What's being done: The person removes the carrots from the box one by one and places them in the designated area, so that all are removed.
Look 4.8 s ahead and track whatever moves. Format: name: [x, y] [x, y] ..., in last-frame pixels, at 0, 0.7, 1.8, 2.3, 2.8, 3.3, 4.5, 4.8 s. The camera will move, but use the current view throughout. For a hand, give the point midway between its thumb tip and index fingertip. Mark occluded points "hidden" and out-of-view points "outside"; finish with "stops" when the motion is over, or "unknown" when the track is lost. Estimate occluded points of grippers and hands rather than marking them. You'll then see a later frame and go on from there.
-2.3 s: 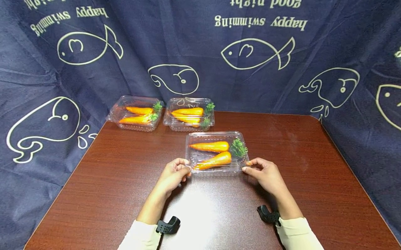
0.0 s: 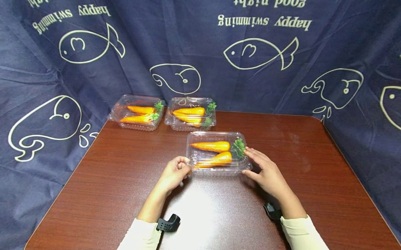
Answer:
right hand: [247, 163] [246, 164] [246, 162] [248, 154] [250, 141] [250, 126] [244, 107] [246, 108]

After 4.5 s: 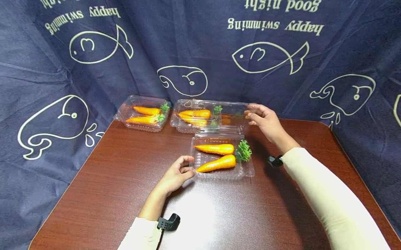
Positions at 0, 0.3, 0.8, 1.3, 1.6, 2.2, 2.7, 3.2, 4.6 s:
right hand: [251, 111] [254, 111] [252, 113] [256, 112] [262, 108] [235, 122] [219, 143] [219, 149] [219, 157]

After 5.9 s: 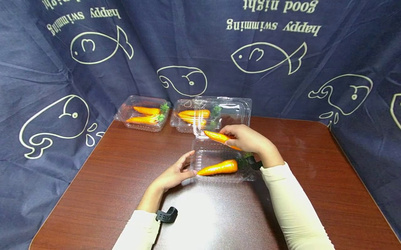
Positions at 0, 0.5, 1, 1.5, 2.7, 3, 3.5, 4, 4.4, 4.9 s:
orange carrot with green top: [230, 142] [239, 139] [253, 141] [267, 142] [283, 145] [287, 142] [290, 139] stops
right hand: [227, 140] [237, 137] [252, 139] [266, 141] [281, 144] [285, 141] [289, 138] stops

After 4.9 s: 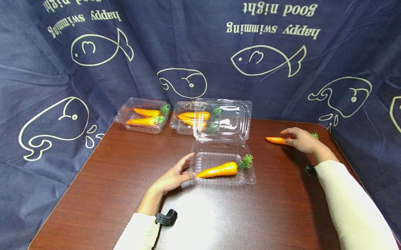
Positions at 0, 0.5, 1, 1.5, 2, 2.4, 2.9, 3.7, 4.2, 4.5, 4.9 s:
right hand: [287, 138] [279, 136] [259, 136] [242, 142] [231, 153] [223, 160] [215, 168] [218, 172] stops

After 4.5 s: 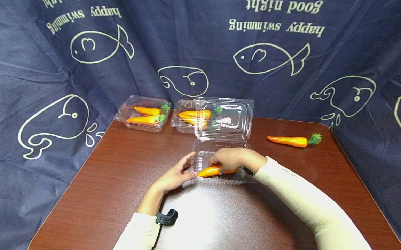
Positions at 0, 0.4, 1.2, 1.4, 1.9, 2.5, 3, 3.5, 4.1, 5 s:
orange carrot with green top: [225, 168] [225, 167] [232, 159] [237, 157] [253, 156] [271, 159] [284, 160] [293, 159] [297, 156] [296, 150]
right hand: [220, 173] [220, 170] [227, 160] [232, 158] [248, 156] [266, 158] [279, 160] [288, 159] [293, 155] [292, 150]

